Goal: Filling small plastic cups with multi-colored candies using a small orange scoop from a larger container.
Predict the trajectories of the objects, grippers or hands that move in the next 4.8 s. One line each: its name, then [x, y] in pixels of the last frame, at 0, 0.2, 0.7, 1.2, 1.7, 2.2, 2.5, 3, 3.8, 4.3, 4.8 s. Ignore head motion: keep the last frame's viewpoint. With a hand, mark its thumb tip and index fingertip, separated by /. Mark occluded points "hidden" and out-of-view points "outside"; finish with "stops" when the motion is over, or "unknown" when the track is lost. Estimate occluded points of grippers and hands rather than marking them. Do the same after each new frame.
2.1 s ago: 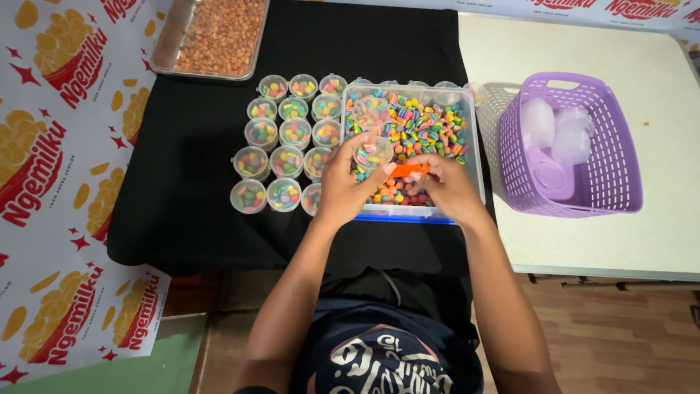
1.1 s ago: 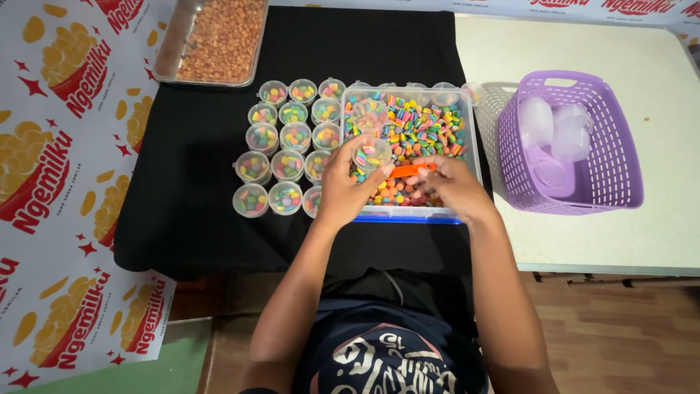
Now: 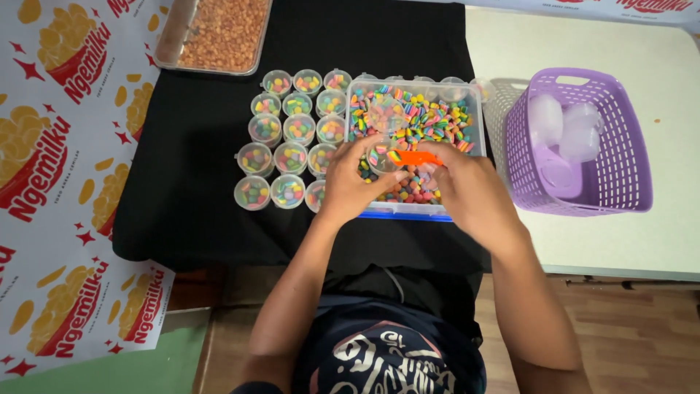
small orange scoop: [418, 159] [411, 162] [403, 161] [406, 160] [402, 164] [402, 164] [395, 167] [440, 133] [411, 163] stops
right hand: [436, 169]/[413, 147] [436, 178]/[410, 151] [439, 168]/[406, 154] [441, 156]/[404, 147] [436, 162]/[404, 158] [428, 168]/[404, 158] [412, 173]/[393, 164] [461, 145]/[446, 125] [416, 170]/[410, 157] [416, 170]/[420, 159] [413, 168]/[412, 162]

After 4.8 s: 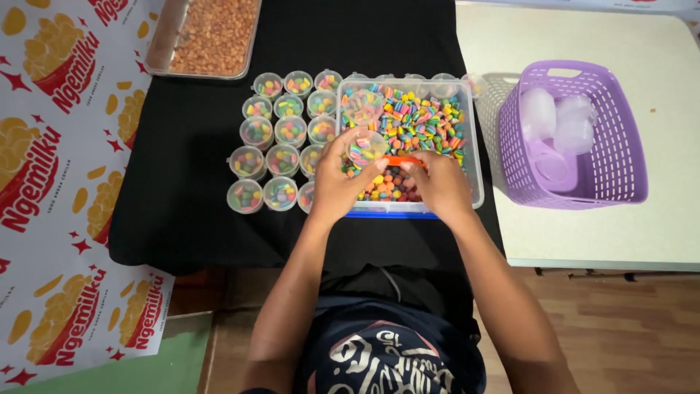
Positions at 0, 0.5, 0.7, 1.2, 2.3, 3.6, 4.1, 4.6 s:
small orange scoop: [404, 161] [414, 155] [430, 148] [406, 149] [391, 154] [405, 147] [425, 171] [434, 177]
right hand: [405, 165]/[405, 159] [425, 160]/[423, 152] [444, 155]/[441, 146] [413, 152]/[415, 143] [405, 158]/[405, 156] [423, 157]/[419, 146] [437, 183]/[437, 167] [445, 188]/[447, 174]

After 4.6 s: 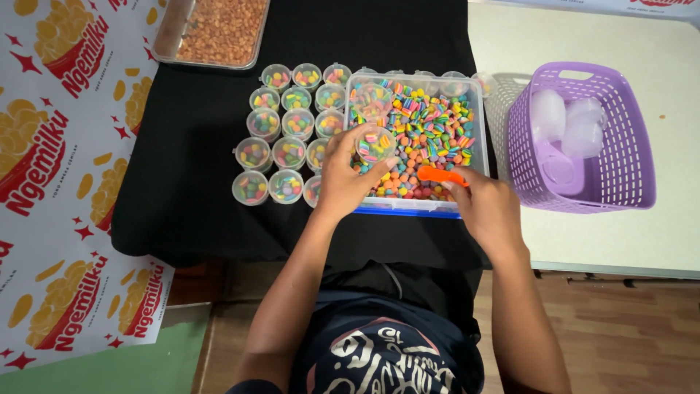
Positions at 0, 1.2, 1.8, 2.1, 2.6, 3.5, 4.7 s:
small orange scoop: [442, 175] [458, 175] [383, 156] [390, 149] [403, 145] [386, 151] [391, 154]
right hand: [453, 186]/[455, 173] [464, 187]/[476, 174] [401, 162]/[415, 172] [410, 156]/[423, 166] [423, 153]/[432, 162] [402, 158]/[418, 171] [402, 154]/[410, 155]

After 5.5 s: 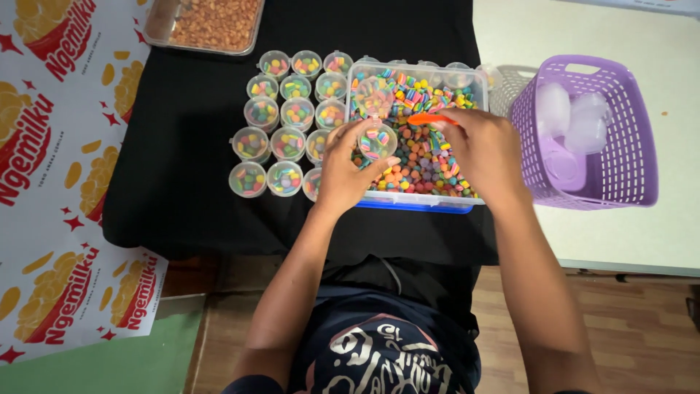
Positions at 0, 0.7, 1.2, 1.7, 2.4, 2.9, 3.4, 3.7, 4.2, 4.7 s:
small orange scoop: [431, 118] [401, 103] [411, 106] [431, 126] [403, 150] [387, 147] [436, 131] [445, 146] [434, 179] [420, 175]
right hand: [438, 125]/[437, 117] [408, 112]/[411, 103] [414, 119]/[415, 110] [445, 144]/[440, 123] [420, 167]/[412, 147] [419, 163]/[404, 149] [450, 154]/[451, 129] [462, 169]/[456, 141] [453, 187]/[438, 172] [442, 162]/[430, 162]

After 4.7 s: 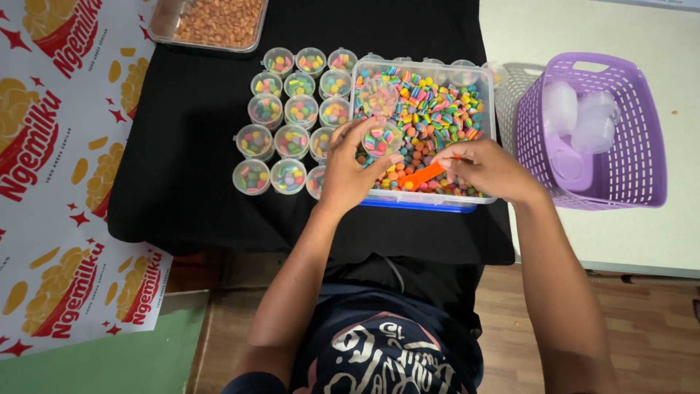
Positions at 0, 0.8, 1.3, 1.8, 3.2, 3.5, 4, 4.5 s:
small orange scoop: [423, 174] [425, 135] [406, 134] [387, 142] [396, 141] [421, 131] [453, 155] [490, 156]
right hand: [446, 161]/[434, 161] [454, 130]/[440, 121] [439, 130]/[414, 126] [425, 138]/[401, 142] [427, 141]/[407, 137] [449, 135]/[435, 128] [473, 158]/[464, 150] [510, 161]/[504, 151]

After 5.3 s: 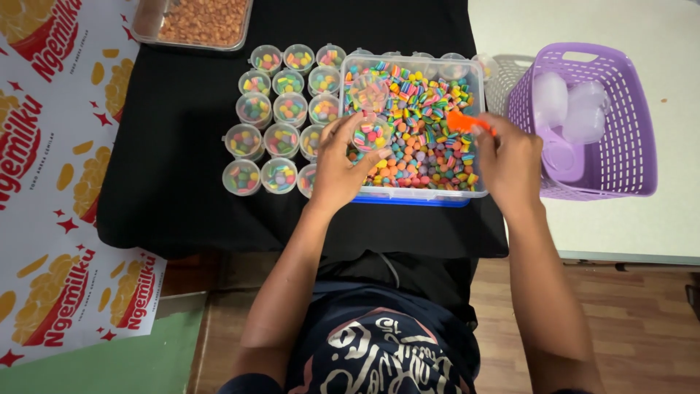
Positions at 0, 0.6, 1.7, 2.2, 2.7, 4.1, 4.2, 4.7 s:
small clear plastic cup with hinged lid: [371, 134] [372, 134] [373, 134] [371, 136] [372, 137] [398, 182] [399, 183] [413, 197]
small orange scoop: [469, 121] [456, 87] [451, 103] [403, 131] [385, 141] [453, 171] [453, 172] [450, 176]
left hand: [386, 154]/[360, 115] [385, 152]/[366, 114] [388, 154]/[361, 116] [389, 156]/[361, 115] [389, 157]/[362, 116] [407, 214]/[401, 153] [410, 216]/[404, 154] [420, 228]/[416, 164]
right hand: [480, 129]/[477, 119] [475, 83]/[463, 80] [477, 95]/[473, 95] [427, 129]/[413, 119] [415, 143]/[398, 139] [475, 164]/[479, 167] [475, 164]/[479, 167] [478, 156]/[486, 121]

